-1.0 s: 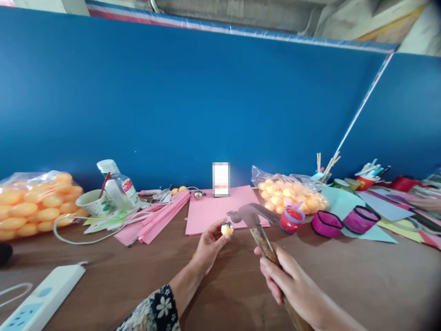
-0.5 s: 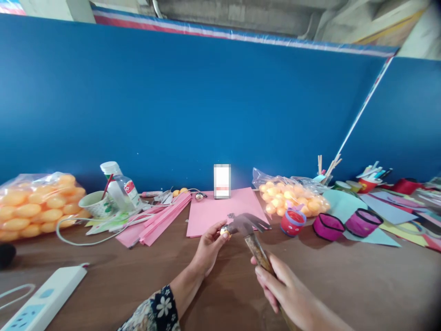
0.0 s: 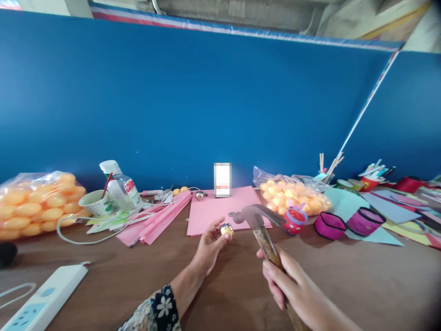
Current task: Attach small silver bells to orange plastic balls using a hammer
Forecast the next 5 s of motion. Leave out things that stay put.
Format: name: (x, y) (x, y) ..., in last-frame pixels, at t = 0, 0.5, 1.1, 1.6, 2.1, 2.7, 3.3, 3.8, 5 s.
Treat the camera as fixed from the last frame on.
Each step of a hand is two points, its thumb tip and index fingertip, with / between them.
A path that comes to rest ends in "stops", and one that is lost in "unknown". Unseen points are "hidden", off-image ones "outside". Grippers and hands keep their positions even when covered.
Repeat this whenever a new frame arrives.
claw hammer with wooden handle: (270, 254) (263, 258) (265, 255) (270, 255) (266, 258) (340, 293) (355, 287) (355, 279) (348, 277)
left hand: (229, 234)/(227, 222) (230, 235)/(226, 224) (231, 236)/(230, 222) (230, 235)/(229, 221) (229, 233)/(231, 223) (227, 231)/(228, 224) (227, 232)/(228, 224) (227, 232)/(229, 225) (221, 226)/(224, 224)
right hand: (264, 259)/(258, 257) (262, 262)/(257, 261) (263, 259)/(258, 259) (265, 259)/(259, 257) (264, 261)/(258, 264) (338, 295)/(332, 285) (353, 290)/(347, 279) (354, 282)/(346, 269) (237, 215)/(237, 216)

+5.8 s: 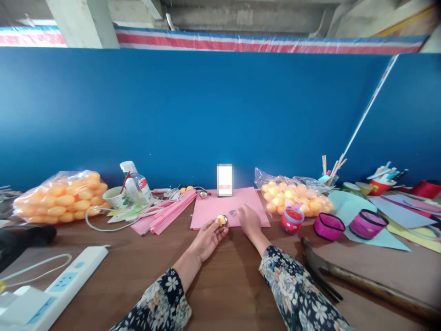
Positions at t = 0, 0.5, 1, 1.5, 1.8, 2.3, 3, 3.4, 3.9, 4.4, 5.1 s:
left hand: (220, 219)/(224, 218) (221, 220)/(225, 219) (217, 218)/(223, 218) (217, 219)/(220, 213) (218, 222)/(220, 213) (220, 223)/(221, 216) (222, 223)/(218, 214) stops
right hand: (241, 208)/(239, 210) (239, 210)/(237, 212) (239, 210)/(237, 212) (240, 212)/(236, 211) (239, 213)/(235, 213) (238, 213)/(234, 212) (227, 217)/(228, 220) (225, 219)/(225, 222) stops

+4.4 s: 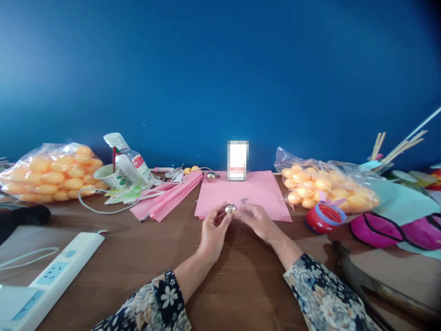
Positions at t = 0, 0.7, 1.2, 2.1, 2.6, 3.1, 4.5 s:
right hand: (237, 213)/(235, 216) (236, 213)/(234, 216) (236, 213)/(234, 216) (237, 213)/(234, 217) (236, 213)/(235, 217) (236, 213)/(236, 217) (235, 211)/(239, 207)

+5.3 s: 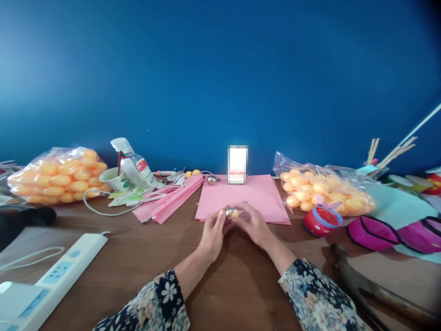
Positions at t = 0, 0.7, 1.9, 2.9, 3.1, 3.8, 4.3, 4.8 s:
orange ball with silver studs: (232, 213) (232, 211) (234, 214) hidden hidden (229, 221) stops
left hand: (226, 212)/(230, 205) (229, 214)/(229, 206) (225, 213)/(231, 207) (230, 214)/(233, 210) (231, 216)/(230, 207) (233, 219)/(233, 215) (232, 218)/(236, 221) (230, 217)/(231, 210)
right hand: (233, 218)/(231, 207) (237, 213)/(231, 205) (232, 218)/(232, 208) (240, 209)/(240, 221) (240, 213)/(234, 207) (241, 214)/(237, 201) (245, 210)/(240, 202) (244, 209)/(239, 204)

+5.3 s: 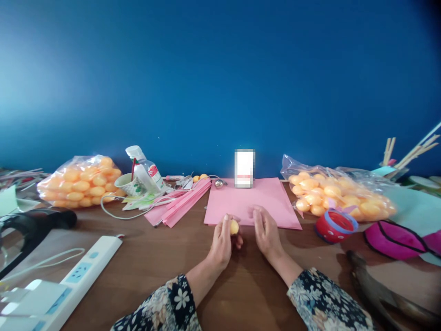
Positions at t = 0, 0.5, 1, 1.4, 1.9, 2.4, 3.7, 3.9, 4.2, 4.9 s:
orange ball with silver studs: (233, 227) (232, 219) (244, 216) (236, 233) (235, 255) (235, 255) (235, 255) (235, 255) (233, 260) (233, 256)
left hand: (228, 217)/(239, 222) (221, 213)/(234, 209) (223, 216)/(229, 207) (214, 217)/(218, 206) (188, 226)/(196, 215) (210, 236)/(208, 224) (222, 247)/(224, 237) (223, 247)/(225, 237) (232, 256)/(229, 237) (233, 258)/(233, 241)
right hand: (257, 212)/(249, 210) (241, 226)/(239, 214) (245, 220)/(244, 210) (238, 234)/(235, 215) (256, 240)/(253, 220) (256, 251)/(251, 238) (255, 247)/(245, 240) (254, 248)/(244, 240) (254, 251)/(243, 239) (245, 255)/(239, 242)

